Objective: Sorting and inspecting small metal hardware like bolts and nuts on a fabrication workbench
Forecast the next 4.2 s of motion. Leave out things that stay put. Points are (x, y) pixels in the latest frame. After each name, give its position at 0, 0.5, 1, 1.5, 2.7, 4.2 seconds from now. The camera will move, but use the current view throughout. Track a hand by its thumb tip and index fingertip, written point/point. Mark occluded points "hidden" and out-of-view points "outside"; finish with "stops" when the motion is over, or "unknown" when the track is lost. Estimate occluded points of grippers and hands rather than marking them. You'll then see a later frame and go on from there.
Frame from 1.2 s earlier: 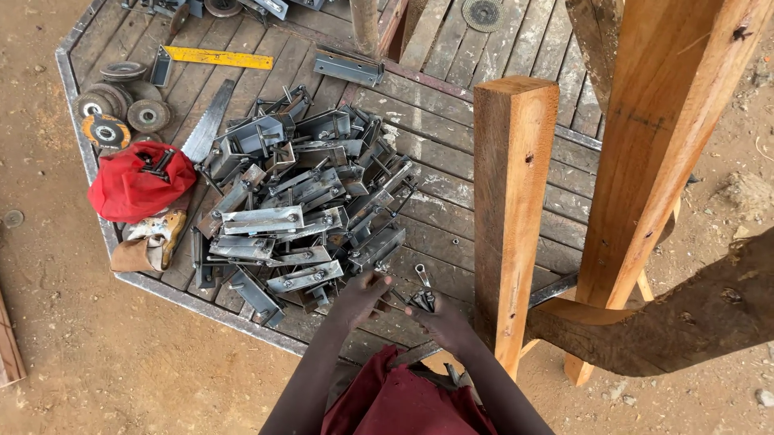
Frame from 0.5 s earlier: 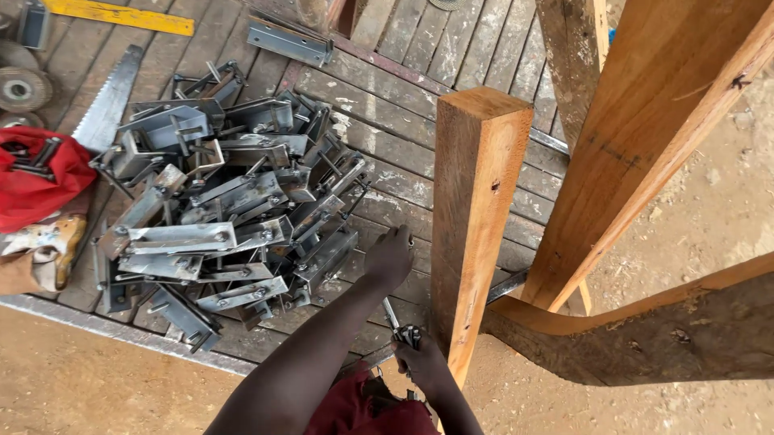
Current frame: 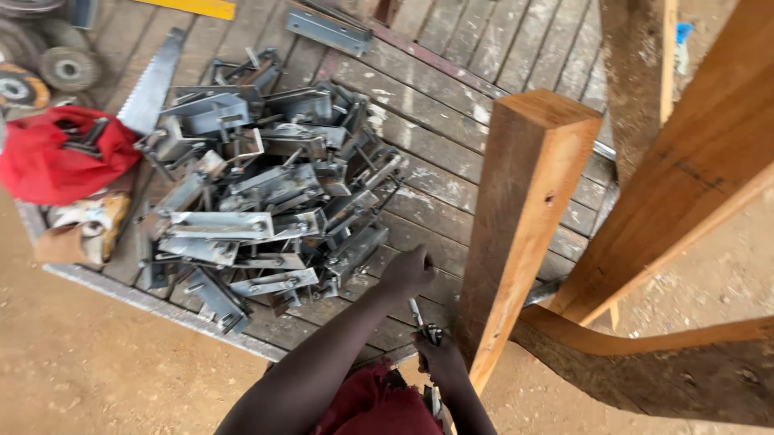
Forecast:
bunch of metal bolts: (432, 336) (399, 323) (364, 328) (235, 303) hidden hidden
red cloth bag: (66, 153) (66, 153) (66, 153) (66, 153) (29, 153) (50, 161)
left hand: (435, 272)/(429, 267) (304, 332)/(314, 338) (274, 325)/(286, 333) (76, 206)/(82, 206) outside (19, 233)/(4, 259)
right hand: (412, 337)/(420, 342) (384, 319)/(389, 320) (350, 319)/(355, 330) (202, 299)/(246, 267) outside (231, 343)/(233, 360)

